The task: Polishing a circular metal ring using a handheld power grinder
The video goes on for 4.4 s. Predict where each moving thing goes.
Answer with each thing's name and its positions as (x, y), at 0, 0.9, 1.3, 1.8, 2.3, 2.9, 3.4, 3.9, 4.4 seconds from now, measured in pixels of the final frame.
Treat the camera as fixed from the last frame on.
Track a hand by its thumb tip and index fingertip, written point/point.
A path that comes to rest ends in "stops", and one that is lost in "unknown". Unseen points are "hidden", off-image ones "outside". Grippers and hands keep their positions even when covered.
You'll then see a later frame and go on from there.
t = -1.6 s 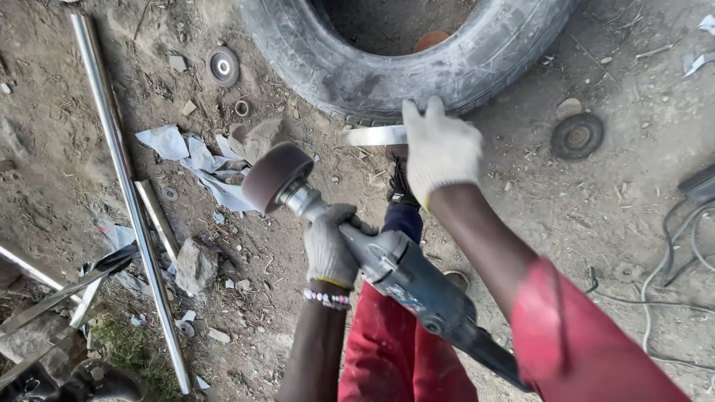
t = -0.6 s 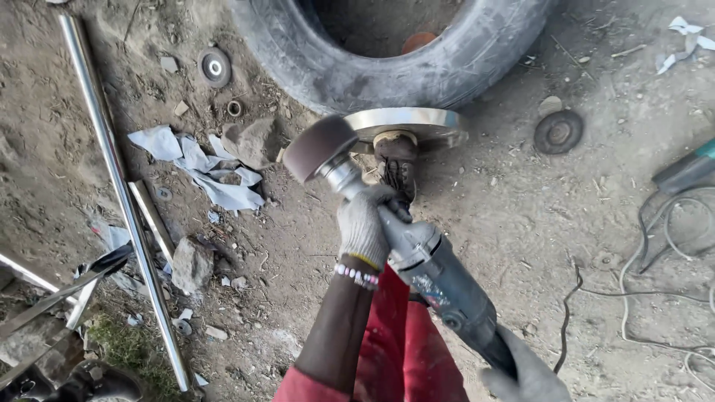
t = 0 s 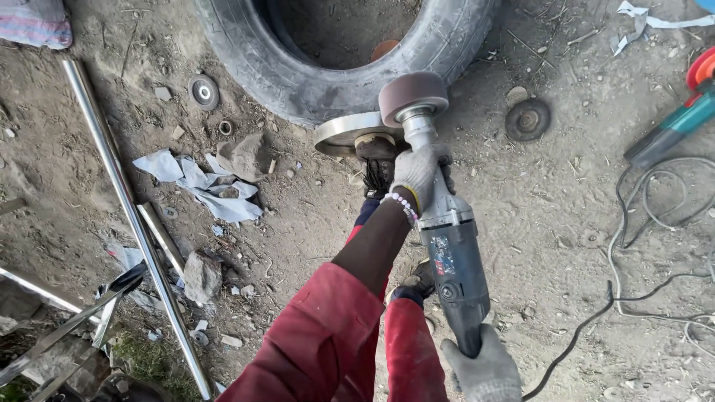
grey power grinder with sanding drum: (447, 226) (440, 223) (390, 220) (422, 231) (390, 235) (390, 236) (390, 232) (387, 232) (374, 223)
left hand: (447, 155)/(442, 161) (438, 154)/(427, 154) (382, 152)/(375, 154) (419, 165)/(411, 169) (378, 174)/(369, 174) (385, 175)/(376, 176) (380, 171)/(374, 173) (373, 171)/(365, 172) (359, 159)/(352, 158)
right hand: (443, 342)/(460, 344) (441, 340)/(455, 342) (412, 329)/(425, 325) (431, 341)/(444, 342) (414, 335)/(424, 331) (409, 339)/(422, 336) (411, 339)/(422, 335) (414, 336)/(426, 334) (403, 334)/(414, 327)

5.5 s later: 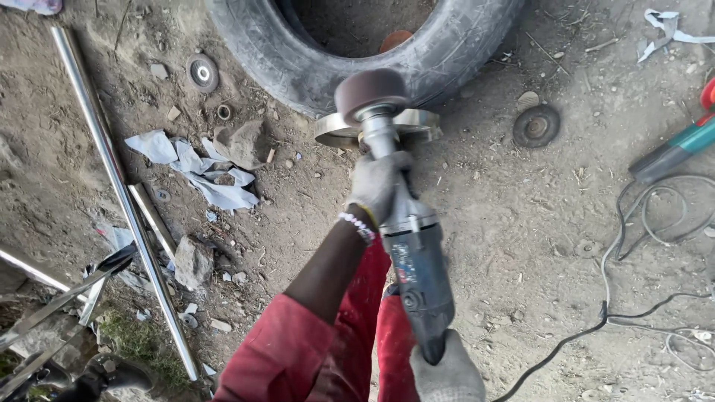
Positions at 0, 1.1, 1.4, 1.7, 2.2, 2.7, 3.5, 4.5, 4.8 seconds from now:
grey power grinder with sanding drum: (410, 230) (374, 224) (408, 231) (454, 230) (370, 259) (377, 290) (384, 251) (405, 217) (379, 218)
left hand: (412, 163)/(404, 160) (361, 163)/(354, 162) (408, 164)/(400, 159) (467, 164)/(457, 165) (338, 210)/(332, 211) (330, 256)/(325, 261) (354, 195)/(342, 194) (407, 150)/(401, 152) (374, 151)/(370, 146)
right hand: (417, 347)/(428, 350) (399, 334)/(410, 324) (416, 337)/(428, 339) (438, 335)/(451, 343) (449, 240)/(460, 205) (409, 140)/(421, 133) (460, 338)/(461, 315) (403, 325)/(419, 333) (389, 321)/(408, 316)

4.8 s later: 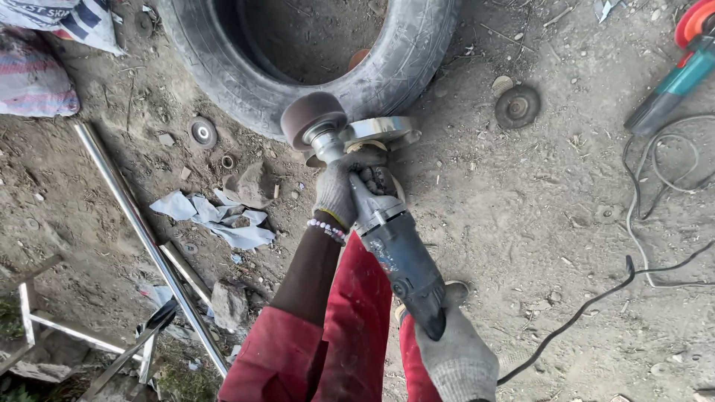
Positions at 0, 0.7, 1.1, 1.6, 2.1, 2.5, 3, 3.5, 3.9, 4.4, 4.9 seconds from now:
grey power grinder with sanding drum: (384, 223) (379, 230) (393, 233) (378, 232) (419, 233) (385, 240) (393, 236) (381, 229) (393, 227) (379, 229) (428, 220)
left hand: (365, 162)/(362, 159) (360, 172)/(356, 175) (375, 173)/(368, 176) (355, 175)/(350, 178) (402, 172)/(392, 171) (365, 183)/(355, 182) (375, 177)/(366, 177) (361, 169)/(357, 173) (377, 163)/(370, 166) (362, 166)/(357, 170) (418, 157)/(410, 156)
right hand: (415, 322)/(435, 314) (412, 328)/(423, 321) (415, 322)/(431, 322) (412, 321)/(425, 318) (436, 321)/(454, 323) (412, 321)/(426, 321) (419, 321)/(432, 311) (409, 322)/(424, 317) (415, 325)/(432, 323) (407, 329)/(424, 326) (435, 326)/(456, 329)

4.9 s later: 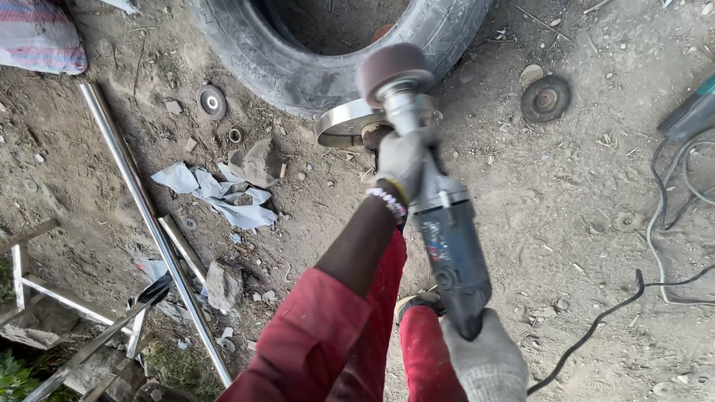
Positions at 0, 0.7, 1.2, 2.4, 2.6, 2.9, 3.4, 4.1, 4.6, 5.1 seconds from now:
grey power grinder with sanding drum: (442, 208) (378, 206) (434, 207) (465, 216) (458, 233) (391, 255) (399, 272) (404, 259) (464, 209) (442, 204)
left hand: (439, 140)/(430, 138) (362, 146)/(359, 149) (431, 139)/(420, 136) (466, 145)/(453, 146) (448, 161)/(437, 167) (361, 207)/(351, 210) (351, 241)/(347, 246) (364, 210)/(356, 216) (460, 133)/(454, 138) (432, 125)/(432, 135)
right hand: (441, 319)/(462, 324) (407, 314)/(423, 314) (438, 314)/(459, 321) (456, 318)/(477, 326) (465, 334)/(490, 329) (454, 202)/(467, 172) (438, 115)/(431, 113) (520, 315)/(493, 290) (468, 328)/(486, 333) (447, 319)/(463, 320)

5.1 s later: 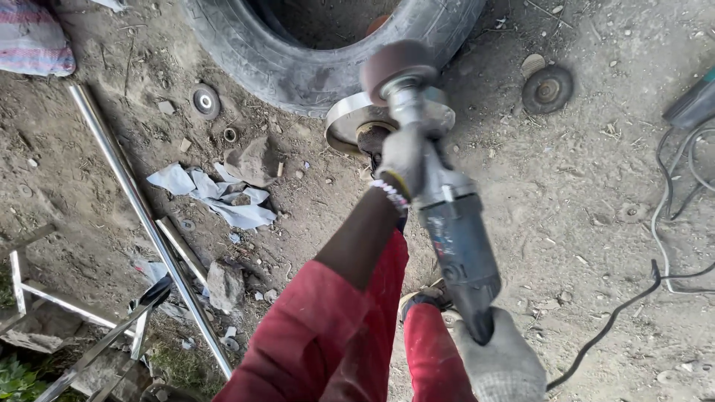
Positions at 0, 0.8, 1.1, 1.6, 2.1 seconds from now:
grey power grinder with sanding drum: (449, 204) (450, 201) (412, 201) (475, 202) (417, 202)
left hand: (438, 123)/(437, 133) (443, 132)/(438, 136) (401, 134)/(396, 138) (478, 133)/(472, 137) (403, 136)/(400, 138)
right hand: (456, 322)/(473, 322) (455, 323)/(474, 324) (434, 319)/(453, 315) (461, 322)/(478, 325) (435, 319)/(453, 314)

